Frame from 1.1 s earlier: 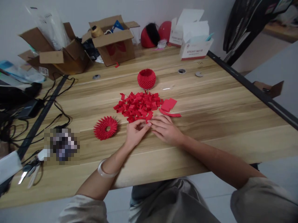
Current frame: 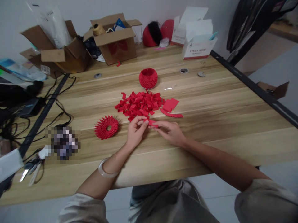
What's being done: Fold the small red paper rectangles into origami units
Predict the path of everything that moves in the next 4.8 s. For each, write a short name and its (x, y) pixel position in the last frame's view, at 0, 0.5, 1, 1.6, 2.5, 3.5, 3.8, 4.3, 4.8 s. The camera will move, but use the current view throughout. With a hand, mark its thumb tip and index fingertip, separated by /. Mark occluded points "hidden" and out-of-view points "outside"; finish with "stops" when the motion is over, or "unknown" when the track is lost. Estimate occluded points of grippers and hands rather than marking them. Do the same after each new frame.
small red paper rectangle: (152, 124) (152, 124) (152, 126) (152, 126) (154, 129) (151, 129) (151, 130) (154, 130) (154, 131)
left hand: (150, 122)/(147, 120) (152, 127)/(151, 123) (154, 129)/(153, 125) (153, 129)/(151, 125) (154, 127)/(147, 123) (152, 125)/(143, 123) (153, 125)/(142, 124) (154, 127)/(146, 126) (155, 128)/(148, 127)
right hand: (156, 129)/(152, 125) (155, 126)/(156, 126) (156, 124)/(157, 126) (155, 128)/(161, 125) (156, 126)/(156, 126) (156, 133)/(150, 130) (156, 133)/(151, 133) (155, 128)/(156, 129) (154, 129)/(156, 129)

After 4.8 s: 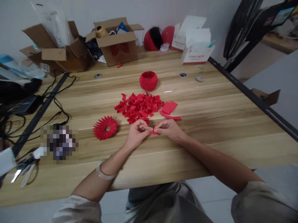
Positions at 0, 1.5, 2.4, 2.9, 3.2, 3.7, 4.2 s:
small red paper rectangle: (154, 133) (153, 133) (154, 131) (154, 129) (155, 126) stops
left hand: (154, 130)/(147, 128) (155, 130)/(148, 129) (154, 130)/(148, 130) (154, 130)/(152, 126) stops

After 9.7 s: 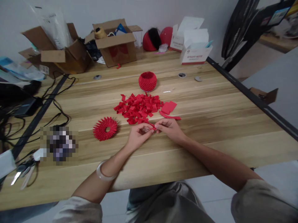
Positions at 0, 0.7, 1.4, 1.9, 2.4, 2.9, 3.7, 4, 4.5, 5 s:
right hand: (155, 126)/(155, 128) (155, 130)/(154, 129) (155, 129)/(153, 129) (154, 130)/(155, 131) (155, 128)/(155, 129) (155, 128)/(156, 129) (155, 129)/(162, 126) (155, 130)/(160, 127) (155, 129)/(157, 126) (155, 130)/(156, 127)

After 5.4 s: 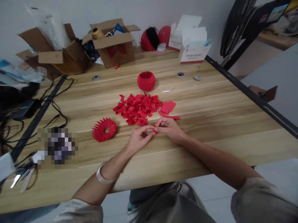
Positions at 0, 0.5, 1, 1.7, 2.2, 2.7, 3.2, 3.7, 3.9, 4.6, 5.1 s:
small red paper rectangle: (155, 131) (152, 128) (154, 130) (153, 132) (153, 132) (152, 130) (153, 128) stops
left hand: (156, 134)/(156, 129) (153, 128)/(151, 126) (154, 131)/(154, 130) (153, 131)/(153, 130) (154, 132)/(151, 128) (153, 131)/(149, 131) (154, 132)/(150, 129) (153, 130)/(148, 128) (153, 129)/(148, 128) (153, 130)/(150, 130) (152, 130)/(150, 130)

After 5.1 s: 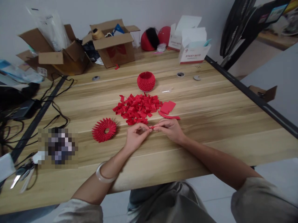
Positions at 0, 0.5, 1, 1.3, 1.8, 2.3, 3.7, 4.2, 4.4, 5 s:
small red paper rectangle: (152, 128) (146, 126) (147, 125) (149, 124) (150, 124) (151, 125) (152, 127) (154, 131) (154, 132) hidden
curved strip of nested red origami units: (169, 117) (164, 119) (160, 124) (161, 125) (163, 125) (163, 125) (162, 127) (164, 132) (164, 132) (164, 119)
left hand: (152, 130)/(150, 130) (148, 127)/(148, 125) (149, 126)/(148, 124) (149, 127)/(149, 124) (150, 127)/(149, 124) (151, 129)/(150, 124) (150, 130)/(154, 126) (151, 134)/(155, 132) (151, 135)/(155, 133) (146, 127)/(147, 122)
right hand: (154, 128)/(153, 129) (164, 120)/(158, 117) (161, 123)/(155, 124) (160, 125)/(154, 126) (157, 126)/(154, 125) (157, 126)/(155, 126) (156, 128)/(154, 127) (156, 132)/(161, 128) (156, 133)/(161, 129) (161, 121)/(158, 123)

